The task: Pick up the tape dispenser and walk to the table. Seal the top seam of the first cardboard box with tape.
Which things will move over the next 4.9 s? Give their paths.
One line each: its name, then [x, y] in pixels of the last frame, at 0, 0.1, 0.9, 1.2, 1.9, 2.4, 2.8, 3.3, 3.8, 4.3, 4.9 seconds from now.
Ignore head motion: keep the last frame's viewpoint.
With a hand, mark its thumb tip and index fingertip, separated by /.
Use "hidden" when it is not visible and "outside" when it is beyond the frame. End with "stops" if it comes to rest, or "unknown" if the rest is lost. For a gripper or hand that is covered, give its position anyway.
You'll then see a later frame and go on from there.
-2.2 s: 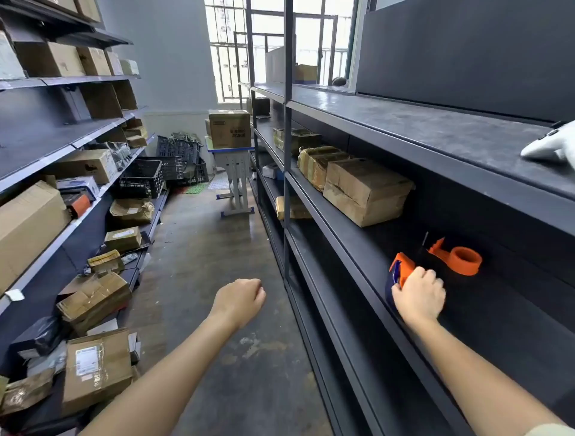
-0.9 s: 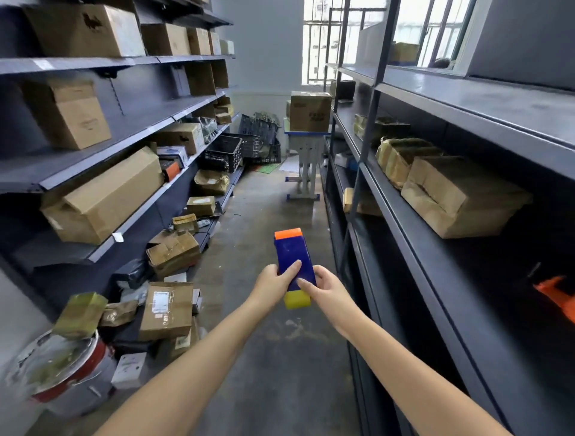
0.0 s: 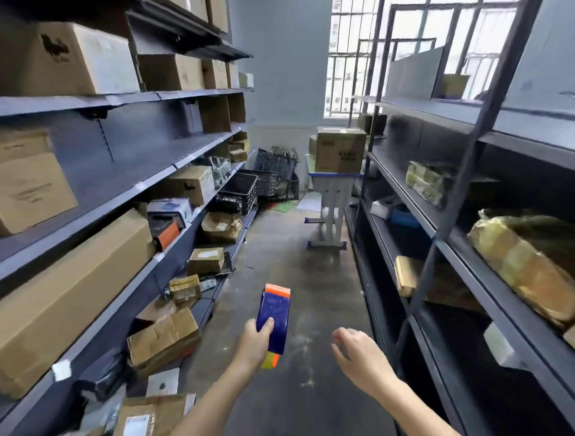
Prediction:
orange and blue tape dispenser: [273, 322] [278, 295] [282, 196] [286, 178] [285, 146] [309, 140] [340, 148] [342, 156] stops
medium cardboard box with red stripe: [313, 145] [313, 145] [313, 145] [313, 145] [313, 145] [313, 145] [313, 145] [328, 149] [326, 144] stops
left hand: [271, 320]/[272, 329] [274, 287]/[276, 298] [283, 178]/[285, 181] [284, 162]/[285, 166] [283, 134]/[285, 136] [300, 126]/[302, 125] [318, 126]/[320, 127] [323, 136]/[326, 138] [321, 135]/[325, 136] [317, 136]/[319, 136] [315, 141]/[322, 139]
right hand: [332, 338]/[335, 336] [333, 307]/[335, 306] [303, 181]/[302, 180] [291, 162]/[291, 159] [286, 131]/[285, 132] [304, 126]/[303, 124] [324, 128]/[328, 126] [321, 134]/[327, 132] [310, 136]/[319, 135] [308, 138]/[319, 136] [314, 141]/[324, 137]

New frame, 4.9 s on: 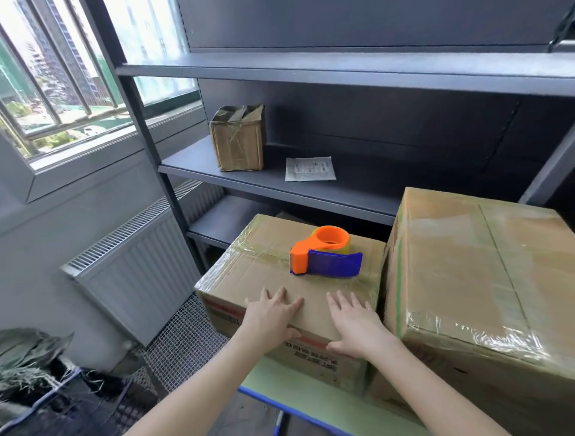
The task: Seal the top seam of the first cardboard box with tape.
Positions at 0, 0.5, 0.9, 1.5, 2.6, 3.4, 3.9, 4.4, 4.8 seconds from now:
orange and blue tape dispenser: [325, 254] [325, 254] [344, 258] [351, 268] [295, 250] [298, 256] [331, 264] stops
medium cardboard box with red stripe: [292, 288] [312, 294] stops
left hand: [299, 331]/[301, 292] [334, 337]/[329, 302] [303, 270]/[299, 255] [299, 259]/[307, 257] [242, 221]/[236, 229] [239, 226]/[230, 235] [222, 228]/[216, 237] [225, 243]/[222, 253] [229, 248]/[224, 257]
right hand: [326, 344]/[328, 287] [351, 344]/[356, 299] [351, 272]/[353, 239] [348, 264]/[341, 260] [264, 211]/[276, 224] [268, 217]/[276, 229] [295, 223]/[310, 240] stops

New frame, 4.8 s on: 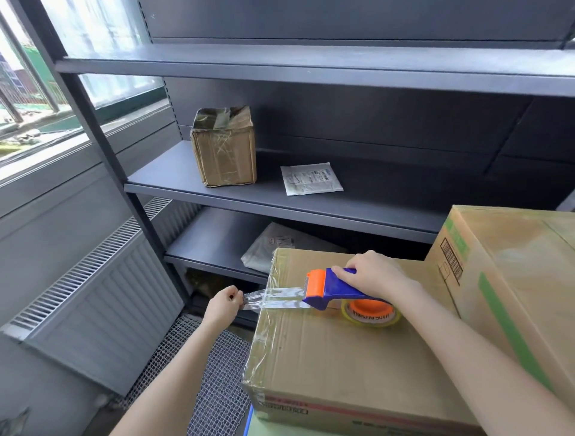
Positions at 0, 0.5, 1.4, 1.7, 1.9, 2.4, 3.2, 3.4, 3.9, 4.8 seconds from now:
orange and blue tape dispenser: [351, 293] [348, 297] [346, 299] [332, 301] [303, 295] [296, 295] [341, 303] [339, 302] [300, 296] [383, 309]
medium cardboard box with red stripe: [359, 340] [359, 340] [360, 343] [348, 346] [316, 339] [311, 341] [325, 342] [325, 342] [294, 336] [304, 345]
left hand: [239, 290]/[236, 304] [251, 319]/[259, 320] [285, 291]/[268, 304] [274, 293]/[258, 308] [244, 288]/[228, 302] [239, 288]/[221, 301] [281, 296]/[270, 273] [286, 298]/[279, 274] [250, 300]/[255, 278] [263, 303]/[271, 280]
right hand: [330, 265]/[351, 282] [320, 281]/[332, 263] [349, 294]/[329, 272] [334, 290]/[307, 271] [305, 285]/[279, 261] [301, 286]/[273, 261] [341, 292]/[314, 265] [342, 291]/[318, 263] [294, 282]/[274, 260] [394, 297]/[353, 273]

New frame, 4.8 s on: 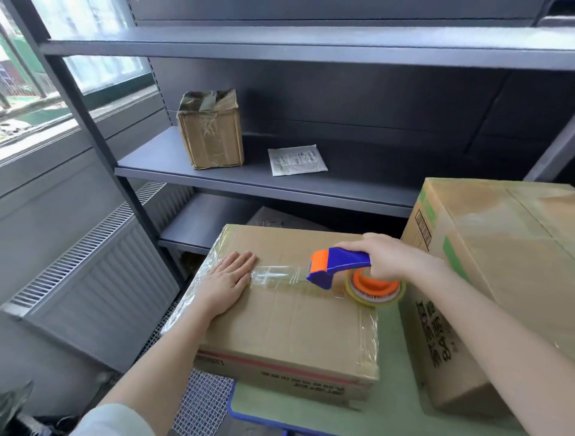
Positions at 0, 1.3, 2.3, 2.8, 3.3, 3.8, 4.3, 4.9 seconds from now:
orange and blue tape dispenser: [354, 271] [321, 273] [381, 288] [334, 278] [388, 293] [378, 302] [372, 298] [378, 262]
medium cardboard box with red stripe: [283, 306] [257, 297] [262, 295] [236, 290] [243, 288] stops
left hand: [247, 271]/[255, 251] [270, 282]/[262, 244] [324, 269]/[318, 246] [283, 261]/[277, 237] [310, 273]/[290, 242] [331, 277]/[289, 240] [333, 272]/[315, 243] [339, 276]/[324, 245]
right hand: [364, 260]/[327, 239] [326, 259]/[303, 233] [396, 278]/[368, 245] [352, 272]/[327, 238] [414, 284]/[375, 253] [385, 288]/[358, 266] [384, 286]/[360, 276] [389, 267]/[392, 230]

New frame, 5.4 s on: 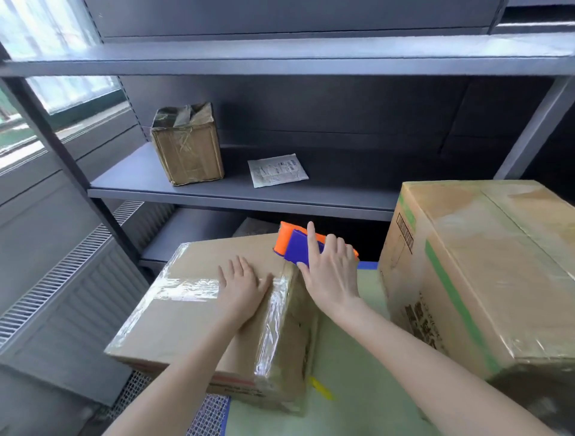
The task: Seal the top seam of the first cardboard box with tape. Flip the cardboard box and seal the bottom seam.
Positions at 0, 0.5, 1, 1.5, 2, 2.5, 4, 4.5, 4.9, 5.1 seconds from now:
orange and blue tape dispenser: [310, 247] [296, 263] [301, 264] [281, 259] [300, 268] [303, 271] [311, 252] [298, 269] [304, 318] [304, 350]
medium cardboard box with red stripe: [225, 313] [242, 312] [243, 314] [267, 323] [293, 319] [290, 316] [324, 301] stops
left hand: [267, 272]/[238, 256] [248, 283]/[229, 261] [213, 272]/[193, 263] [226, 298]/[175, 283] [222, 302]/[197, 295] [242, 301]/[236, 279] [273, 259]/[285, 258] [268, 267]/[267, 275] [255, 302]/[253, 318] [248, 335]/[243, 357]
right hand: [297, 258]/[314, 221] [284, 292]/[293, 261] [288, 286]/[298, 261] [273, 289]/[280, 261] [274, 324]/[281, 278] [235, 394]/[239, 328] [320, 261]/[319, 222] [295, 288]/[313, 270] [283, 319]/[310, 304] [277, 338]/[311, 336]

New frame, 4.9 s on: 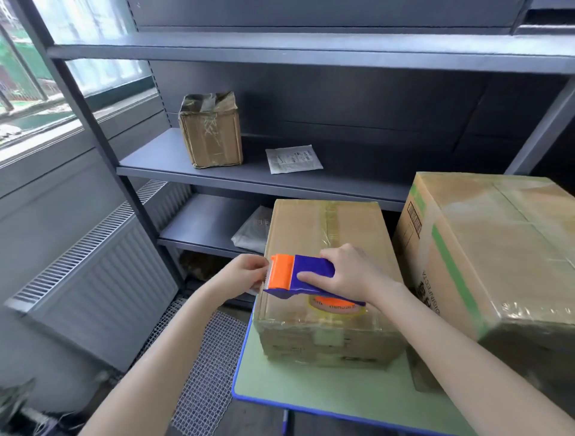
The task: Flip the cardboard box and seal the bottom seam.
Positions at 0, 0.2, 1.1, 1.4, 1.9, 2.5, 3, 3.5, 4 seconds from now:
orange and blue tape dispenser: [314, 281] [313, 307] [301, 327] [321, 308] [348, 302] [347, 309] stops
left hand: [270, 268]/[267, 280] [262, 295]/[258, 311] [256, 299]/[244, 317] [250, 285]/[239, 304] [233, 301]/[229, 318] [247, 303]/[236, 322] [257, 311]/[253, 342] [257, 296]/[255, 291] [258, 314]/[259, 315]
right hand: [296, 277]/[320, 271] [290, 291]/[319, 297] [290, 328]/[299, 329] [310, 311]/[320, 311] [334, 306]/[348, 302] [332, 315]/[346, 311] [332, 316]/[346, 312] [335, 317]/[348, 313] [332, 314]/[347, 311]

